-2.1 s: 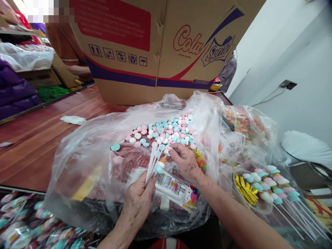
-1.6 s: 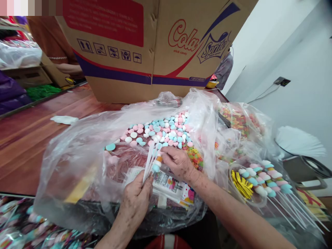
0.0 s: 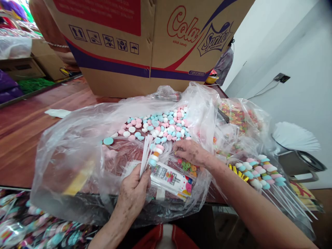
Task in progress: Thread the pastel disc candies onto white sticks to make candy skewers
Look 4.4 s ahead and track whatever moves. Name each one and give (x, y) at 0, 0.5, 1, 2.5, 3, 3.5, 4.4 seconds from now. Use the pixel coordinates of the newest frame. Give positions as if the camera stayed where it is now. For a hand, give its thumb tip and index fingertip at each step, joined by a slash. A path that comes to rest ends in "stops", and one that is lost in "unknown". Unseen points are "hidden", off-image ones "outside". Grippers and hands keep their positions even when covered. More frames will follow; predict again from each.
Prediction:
bunch of white sticks: (145, 155) (147, 155) (151, 158) (132, 156) hidden hidden (146, 156)
candy skewer with orange ring: (156, 155) (157, 155) (161, 158) (146, 151) hidden hidden (157, 153)
left hand: (149, 170)/(149, 179) (149, 171)/(151, 178) (153, 171)/(156, 172) (142, 168)/(143, 174) unknown
right hand: (179, 152)/(176, 155) (176, 156)/(174, 156) (169, 147)/(168, 142) (159, 141)/(157, 142) (153, 151)/(152, 149) (159, 143)/(158, 140) (165, 140)/(167, 136)

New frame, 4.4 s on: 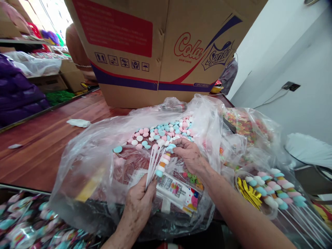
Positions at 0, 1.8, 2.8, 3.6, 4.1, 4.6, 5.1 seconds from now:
bunch of white sticks: (153, 165) (145, 165) hidden (150, 164) stops
candy skewer with orange ring: (163, 163) (159, 162) (188, 154) hidden hidden hidden hidden
blue disc candy: (171, 147) (164, 152) (192, 143) hidden hidden hidden hidden
right hand: (172, 149)/(173, 145) (170, 156)/(169, 141) (185, 158)/(185, 150) (269, 169)/(265, 167) (188, 150)/(182, 149) (173, 146)/(169, 146) (171, 152)/(169, 152)

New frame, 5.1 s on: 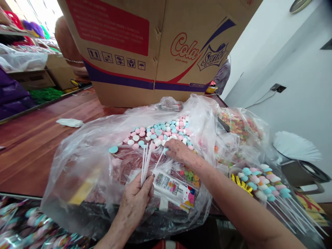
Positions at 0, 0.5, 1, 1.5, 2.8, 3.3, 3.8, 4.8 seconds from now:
bunch of white sticks: (145, 164) (147, 165) (150, 164) (150, 164) (151, 164) (147, 163) (147, 163) (152, 166)
blue disc candy: (165, 150) (166, 151) (169, 149) (170, 149) (166, 152) (162, 157) (157, 166) (160, 168)
left hand: (152, 176)/(153, 183) (153, 176)/(154, 180) (155, 177)/(156, 181) (155, 177)/(156, 182) (155, 178)/(156, 183) (153, 178)/(154, 177) (154, 177)/(155, 172) (156, 180)/(158, 177)
right hand: (168, 152)/(166, 151) (166, 155)/(163, 148) (167, 155)/(167, 147) (169, 149)/(171, 147) (169, 156)/(163, 150) (164, 160)/(157, 155) (162, 168)/(154, 157) (182, 154)/(178, 149)

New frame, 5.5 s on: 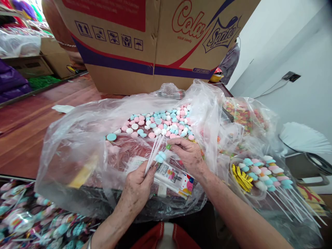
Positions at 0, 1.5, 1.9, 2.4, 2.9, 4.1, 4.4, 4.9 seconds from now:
candy skewer with green ring: (162, 156) (159, 153) (159, 153) (160, 153) (159, 153) (155, 153) (158, 152) (158, 151)
blue disc candy: (160, 158) (157, 156) (157, 157) (158, 157) (157, 156) (153, 157) (155, 157) (156, 156)
pink disc candy: hidden hidden hidden (170, 135) (168, 137) (156, 148) (161, 146) (162, 145)
left hand: (155, 168)/(158, 166) (152, 167)/(155, 168) (153, 167)/(156, 168) (152, 167)/(154, 171) (152, 167)/(155, 171) (151, 166)/(152, 171) (151, 166)/(153, 170) (151, 166)/(154, 173)
right hand: (171, 147)/(168, 144) (176, 133)/(172, 134) (172, 139)/(170, 139) (171, 136)/(171, 135) (169, 137)/(169, 135) (161, 152)/(151, 148) (188, 143)/(185, 146) (188, 142)/(184, 142)

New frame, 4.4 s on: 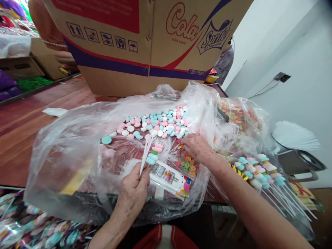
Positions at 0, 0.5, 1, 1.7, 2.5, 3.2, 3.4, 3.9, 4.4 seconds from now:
bunch of white sticks: (145, 155) (146, 154) (148, 155) (152, 155) (153, 155) (150, 155) (145, 154) stops
pink disc candy: (158, 148) (158, 147) (160, 148) (163, 150) (164, 150) (157, 154) (154, 154) (157, 149) (158, 149)
left hand: (148, 168)/(150, 172) (148, 169)/(151, 175) (149, 169)/(151, 176) (151, 170)/(153, 176) (151, 172)/(155, 168) (151, 170)/(152, 175) (149, 169)/(149, 175) (148, 169)/(151, 171) (149, 169)/(151, 173)
right hand: (185, 144)/(182, 147) (185, 143)/(181, 143) (181, 148)/(179, 151) (175, 143)/(174, 143) (168, 146)/(164, 143) (161, 157)/(151, 148) (157, 159)/(147, 150) (181, 134)/(178, 133) (179, 133)/(175, 134)

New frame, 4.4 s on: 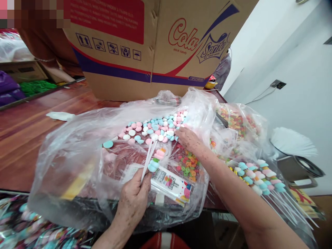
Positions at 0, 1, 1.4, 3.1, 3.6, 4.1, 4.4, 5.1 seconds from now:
bunch of white sticks: (148, 159) (152, 160) (152, 160) (145, 164) (144, 161) (143, 159) (141, 160) (140, 164)
candy skewer with green ring: (157, 159) (161, 158) (160, 158) (163, 159) (223, 144) hidden hidden hidden
blue disc candy: (154, 166) (156, 167) (155, 167) (159, 168) (223, 159) hidden hidden hidden
left hand: (150, 174)/(152, 179) (152, 174)/(156, 175) (151, 175)/(155, 173) (153, 176)/(147, 185) unknown
right hand: (180, 138)/(175, 138) (169, 149)/(167, 144) (170, 147)/(165, 145) (163, 156)/(167, 144) (218, 142)/(213, 131) (261, 160)/(257, 154) (205, 139)/(198, 137) (117, 140)/(117, 143)

